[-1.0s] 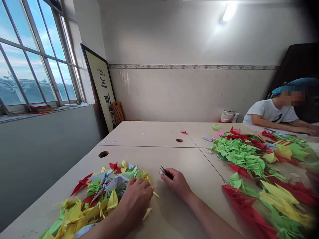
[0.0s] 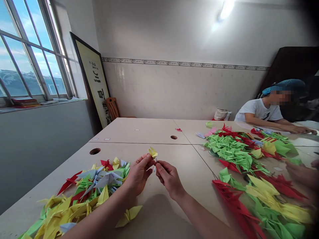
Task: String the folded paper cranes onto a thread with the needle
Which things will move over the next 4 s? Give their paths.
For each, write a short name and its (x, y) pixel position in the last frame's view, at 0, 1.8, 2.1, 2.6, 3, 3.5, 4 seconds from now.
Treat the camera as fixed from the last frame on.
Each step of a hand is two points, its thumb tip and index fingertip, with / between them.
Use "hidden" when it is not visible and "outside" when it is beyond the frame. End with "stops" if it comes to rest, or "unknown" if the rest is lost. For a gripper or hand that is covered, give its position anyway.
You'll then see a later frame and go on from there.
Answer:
black thread snips: (159, 165) (190, 162) (191, 159) (181, 160) (178, 160) (173, 161) (158, 164)
yellow paper crane: (153, 153) (183, 159) (181, 162) (187, 162) stops
green paper crane: hidden hidden hidden hidden (128, 170) (127, 158) (147, 161)
left hand: (151, 155)/(150, 156) (129, 163)/(134, 158) (126, 167)/(134, 163) (122, 168)/(130, 167) (126, 168)/(137, 165) (124, 150)/(129, 142) (146, 157)/(153, 147)
right hand: (157, 163)/(154, 168) (187, 153)/(190, 152) (184, 155)/(187, 153) (175, 157)/(175, 157) (172, 158)/(172, 159) (169, 158)/(167, 159) (152, 164)/(150, 162)

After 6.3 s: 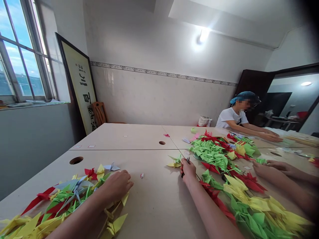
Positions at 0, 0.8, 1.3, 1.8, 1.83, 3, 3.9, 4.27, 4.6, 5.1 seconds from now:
black thread snips: (186, 164) (153, 166) (151, 169) (154, 169) (154, 169) (158, 167) (179, 155) (170, 158) (153, 162) (152, 168)
green paper crane: (177, 161) (161, 162) stops
yellow paper crane: hidden (136, 157) (138, 156) (141, 159) (141, 158) (146, 169) (169, 175) stops
pale blue paper crane: (112, 167) (112, 167) (112, 167) (112, 167) (112, 167) (112, 167) (112, 167) (108, 168) (125, 152) (121, 158)
left hand: (131, 181)/(128, 187) (135, 157)/(135, 152) (137, 157)/(134, 155) (140, 159)/(136, 158) (139, 159)/(136, 157) (141, 168)/(145, 153) (110, 169)/(115, 167) (114, 170)/(116, 167) (130, 151)/(133, 149) (137, 157)/(139, 154)
right hand: (183, 156)/(182, 157) (147, 165)/(144, 160) (144, 168)/(141, 170) (146, 167)/(142, 168) (146, 167)/(142, 167) (148, 167)/(146, 167) (175, 156)/(175, 158) (164, 158)/(165, 161) (149, 162)/(146, 165) (145, 167)/(142, 171)

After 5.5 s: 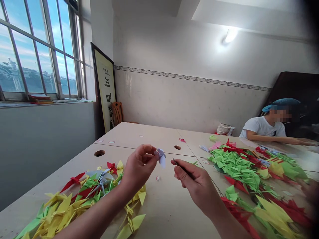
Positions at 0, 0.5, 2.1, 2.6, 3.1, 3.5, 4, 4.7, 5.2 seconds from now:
black thread snips: (184, 170) (180, 176) (194, 164) (202, 163) (195, 162) (190, 166) (181, 168) (180, 171) (173, 175)
yellow paper crane: hidden hidden hidden hidden hidden (120, 172) (154, 157) (162, 162) (165, 163)
left hand: (159, 156)/(156, 152) (160, 167)/(167, 157) (136, 163)/(141, 159) unknown
right hand: (175, 167)/(169, 168) (173, 174)/(169, 177) (190, 163)/(189, 166) (198, 162)/(196, 165) (191, 162)/(190, 164) (184, 164)/(183, 166) (172, 166)/(168, 164) (172, 168)/(172, 178) (165, 173)/(166, 182)

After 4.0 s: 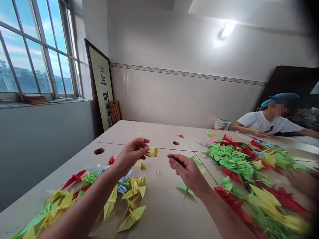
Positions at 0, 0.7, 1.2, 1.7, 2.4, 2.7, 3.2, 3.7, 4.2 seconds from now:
black thread snips: (178, 161) (177, 164) (171, 167) (184, 165) (185, 166) (185, 166) (186, 166) (174, 174) (185, 172)
yellow paper crane: (152, 152) (160, 156) (163, 157) (162, 160) (184, 164) (184, 164) hidden hidden hidden
green paper crane: (186, 188) (186, 188) (186, 188) (186, 188) (186, 188) (191, 188) (169, 165) (167, 161) (164, 157)
left hand: (150, 147)/(149, 143) (159, 153)/(155, 149) (163, 157)/(162, 149) (162, 161)/(160, 150) (158, 155)/(158, 149) (164, 166)/(164, 160) (172, 170)/(171, 160) (160, 166)/(169, 159) (164, 162)/(165, 155)
right hand: (170, 159)/(166, 158) (170, 161)/(170, 171) (163, 165)/(164, 174) (167, 165)/(169, 160) (192, 172)/(195, 174) (193, 183)/(192, 183) (175, 166)/(174, 162) (169, 179)/(163, 170) (175, 172)/(170, 163)

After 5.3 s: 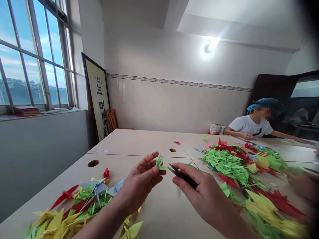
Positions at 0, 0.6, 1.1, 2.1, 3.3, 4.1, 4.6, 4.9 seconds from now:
black thread snips: (183, 177) (185, 174) (193, 165) (176, 170) (177, 170) (176, 173) (182, 177) (182, 172)
green paper crane: (160, 163) (159, 166) (185, 170) (190, 171) stops
yellow paper crane: hidden hidden hidden (140, 170) (161, 170) (159, 166) (166, 174) (161, 168)
left hand: (158, 167)/(157, 155) (156, 163)/(158, 161) (145, 169)/(146, 167) (144, 180)/(143, 181) (159, 166)/(154, 167) (158, 165)/(153, 165) (165, 177)/(165, 171) (163, 171)/(162, 167)
right hand: (175, 179)/(169, 170) (170, 179)/(169, 162) (186, 161)/(187, 165) (171, 171)/(170, 172) (167, 170)/(164, 170) (170, 173)/(164, 166) (170, 175)/(166, 174) (170, 175)/(167, 168)

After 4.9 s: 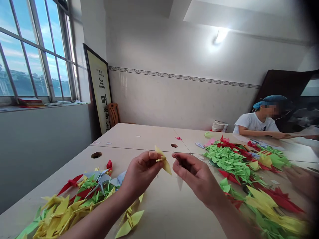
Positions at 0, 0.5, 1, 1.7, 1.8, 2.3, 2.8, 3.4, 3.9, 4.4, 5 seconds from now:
black thread snips: (184, 165) (178, 172) (191, 158) (176, 166) (174, 167) (177, 167) (172, 171) (172, 176) (177, 169) (176, 171) (177, 165)
yellow paper crane: (163, 161) (162, 160) (183, 163) hidden hidden hidden hidden hidden hidden hidden hidden
yellow paper crane: (140, 191) (140, 191) (140, 191) (150, 174) (156, 173) (165, 171) (159, 152) (162, 157) (155, 152) (161, 158) (168, 170)
left hand: (165, 164)/(164, 159) (162, 162)/(163, 159) (153, 173)/(155, 166) (146, 170)/(154, 162) (150, 168)/(157, 156) (164, 168)/(164, 163) (157, 159)/(155, 158) (158, 163)/(159, 163) (155, 152)/(155, 154) (160, 158)/(156, 159) (166, 171)/(163, 169)
right hand: (173, 167)/(169, 161) (169, 171)/(165, 171) (184, 156)/(183, 159) (170, 166)/(169, 166) (167, 168)/(165, 164) (167, 168)/(166, 169) (164, 170)/(160, 173) (165, 173)/(159, 175) (169, 168)/(164, 170) (167, 170)/(164, 177) (171, 161)/(170, 164)

